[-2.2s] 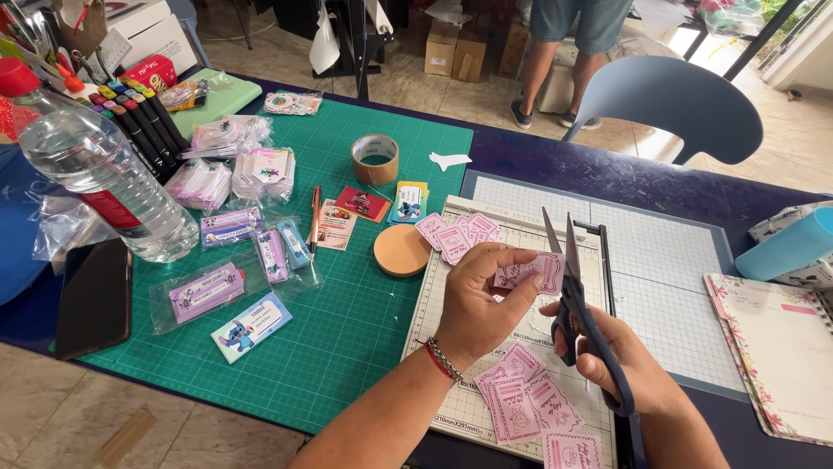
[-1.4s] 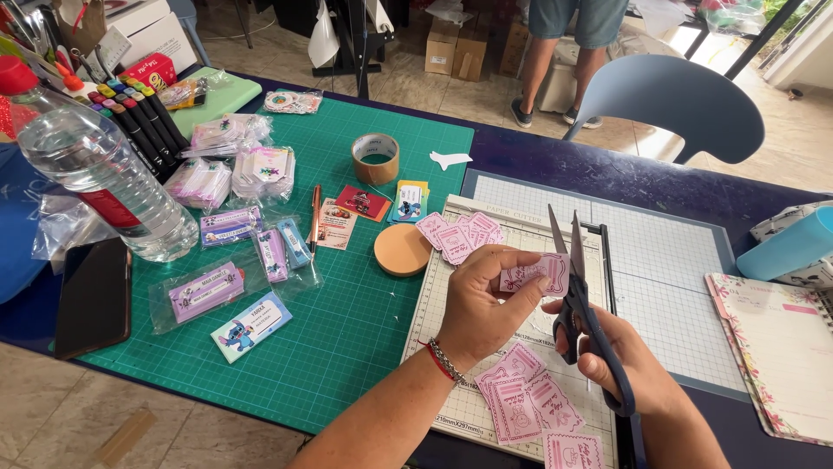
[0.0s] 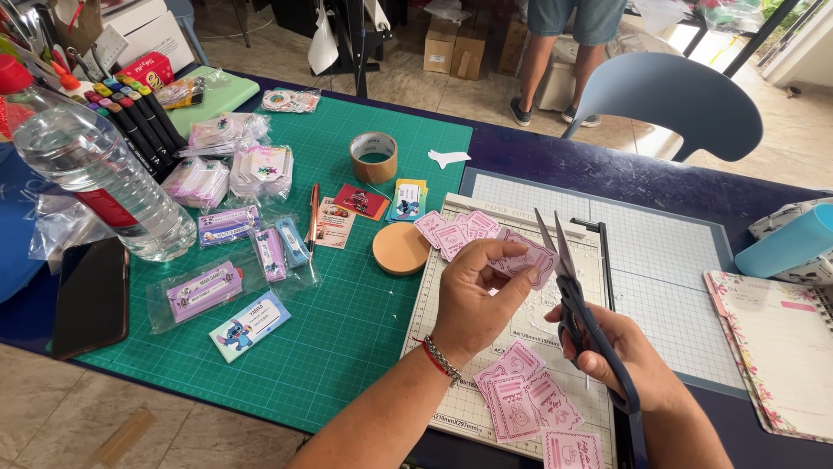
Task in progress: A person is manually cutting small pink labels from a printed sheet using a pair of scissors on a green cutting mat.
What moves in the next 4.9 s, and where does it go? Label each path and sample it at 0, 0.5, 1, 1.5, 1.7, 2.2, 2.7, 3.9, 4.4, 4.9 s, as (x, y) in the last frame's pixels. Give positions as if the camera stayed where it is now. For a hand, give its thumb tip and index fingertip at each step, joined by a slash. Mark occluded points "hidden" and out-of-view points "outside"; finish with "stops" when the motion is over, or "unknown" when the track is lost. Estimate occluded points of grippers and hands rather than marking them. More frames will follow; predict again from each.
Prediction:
small pink label: (527, 259) (523, 248) (527, 252) (549, 278) (550, 278) (548, 278) (538, 273) (529, 262) (536, 275) (532, 272)
left hand: (535, 274)/(525, 252) (523, 265)/(516, 247) (531, 273)/(523, 248) (551, 296)/(553, 268) (551, 298)/(555, 270) (549, 296)/(553, 269) (550, 289)/(545, 268) (532, 274)/(527, 242) (540, 284)/(540, 256) (535, 278)/(529, 241)
right hand: (581, 357)/(547, 322) (579, 358)/(548, 329) (582, 358)/(549, 328) (589, 352)/(568, 348) (588, 353)/(568, 347) (586, 351)/(569, 348) (586, 352)/(554, 324) stops

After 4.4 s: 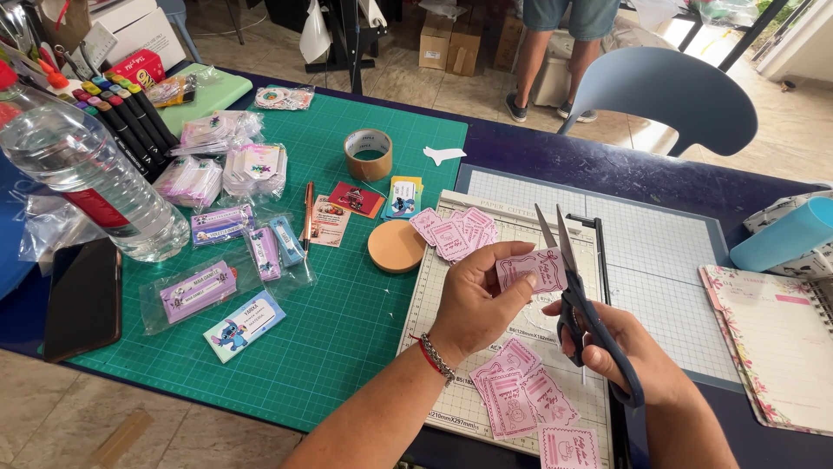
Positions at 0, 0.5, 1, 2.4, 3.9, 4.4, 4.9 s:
small pink label: (531, 271) (527, 268) (516, 258) (506, 250) (520, 261) (524, 267) (527, 269)
left hand: (535, 281)/(536, 252) (530, 274)/(524, 237) (515, 259)/(505, 234) (505, 250)/(492, 229) (519, 261)/(507, 239) (525, 266)/(515, 244) (527, 269)/(516, 246)
right hand: (587, 354)/(546, 317) (587, 352)/(550, 322) (583, 352)/(552, 327) (574, 355)/(559, 341) (575, 353)/(559, 339) (579, 358)/(551, 330) (572, 351)/(556, 334)

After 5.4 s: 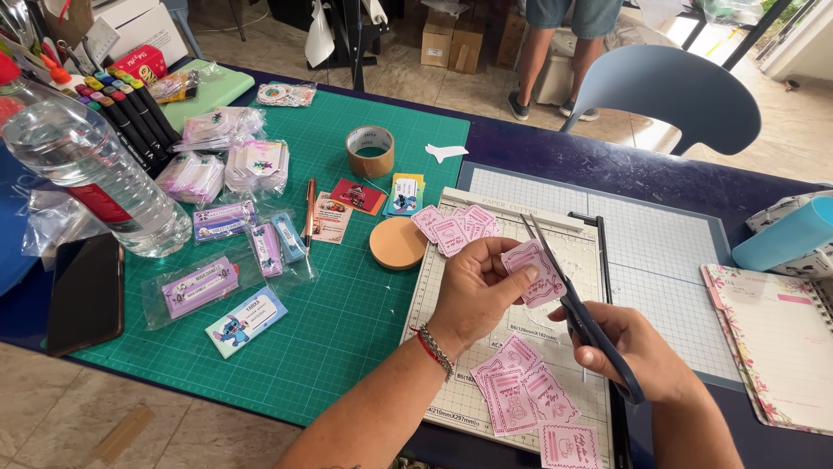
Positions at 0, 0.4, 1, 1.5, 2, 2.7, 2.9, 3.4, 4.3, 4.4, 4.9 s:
dark-handled scissors: (571, 297) (571, 297) (584, 276) (647, 245) (642, 248) (636, 250) (632, 251) (611, 270) (568, 294) stops
small pink label: (535, 272) (534, 272) (507, 244) (464, 236) (461, 243) stops
small pink label: (510, 399) (510, 399) (510, 399) (510, 399) (510, 399) (511, 369) (510, 352) (546, 279) (534, 281) stops
left hand: (535, 273)/(526, 249) (535, 272)/(526, 250) (508, 243)/(495, 224) (468, 240)/(474, 229) (529, 433)/(513, 366) (514, 389)/(509, 343) (507, 364)/(509, 326) (545, 283)/(548, 274) (538, 289)/(546, 267) stops
right hand: (578, 352)/(550, 323) (570, 346)/(557, 332) (581, 331)/(563, 311) (619, 283)/(604, 277) (612, 282)/(602, 277) (601, 285)/(598, 279) (599, 285)/(598, 276) (611, 320)/(567, 289) (574, 351)/(545, 343) stops

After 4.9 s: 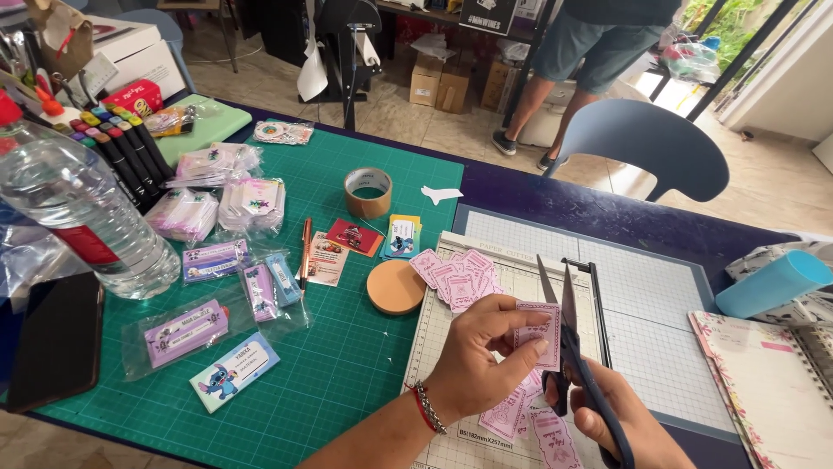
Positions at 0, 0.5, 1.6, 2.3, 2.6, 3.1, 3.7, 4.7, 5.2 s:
small pink label: (538, 335) (537, 336) (529, 330) (517, 312) (514, 308) (509, 305) (508, 304) (523, 326) (519, 322)
left hand: (543, 345)/(549, 319) (544, 346)/(547, 321) (539, 339)/(541, 319) (530, 330)/(522, 294) (524, 325)/(513, 284) (518, 319)/(511, 283) (516, 317)/(512, 284) (530, 332)/(532, 305) (524, 325)/(516, 288)
right hand: (578, 406)/(545, 396) (577, 410)/(547, 397) (574, 408)/(555, 402) (575, 410)/(538, 372) (574, 410)/(542, 375) stops

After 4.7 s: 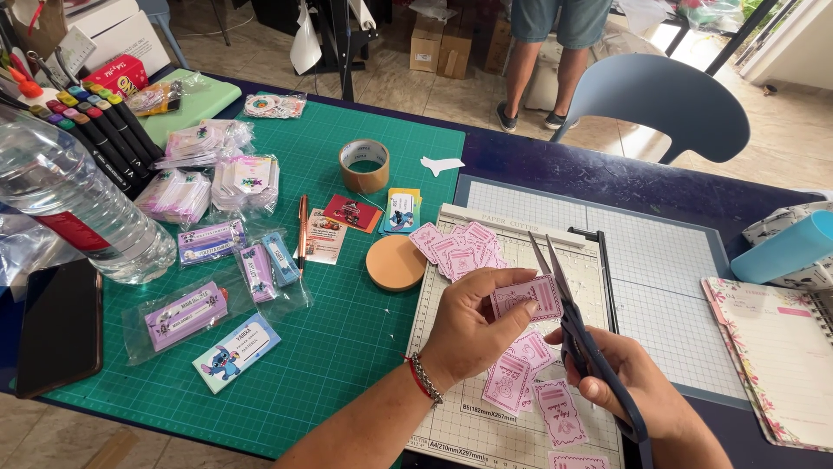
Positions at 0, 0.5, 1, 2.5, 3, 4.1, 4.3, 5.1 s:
small pink label: (527, 300) (523, 295) (509, 282) (520, 288) (536, 311) (522, 300) (516, 294) (503, 280)
left hand: (534, 305)/(537, 277) (528, 299)/(519, 260) (513, 284)/(498, 251) (522, 297)/(511, 261) (539, 315)/(533, 282) (524, 299)/(515, 261) (519, 292)/(506, 257) (509, 281)/(502, 258)
right hand: (583, 383)/(548, 344) (583, 381)/(550, 349) (578, 378)/(550, 354) (583, 390)/(546, 352) (584, 391)/(568, 382) (583, 386)/(553, 354) stops

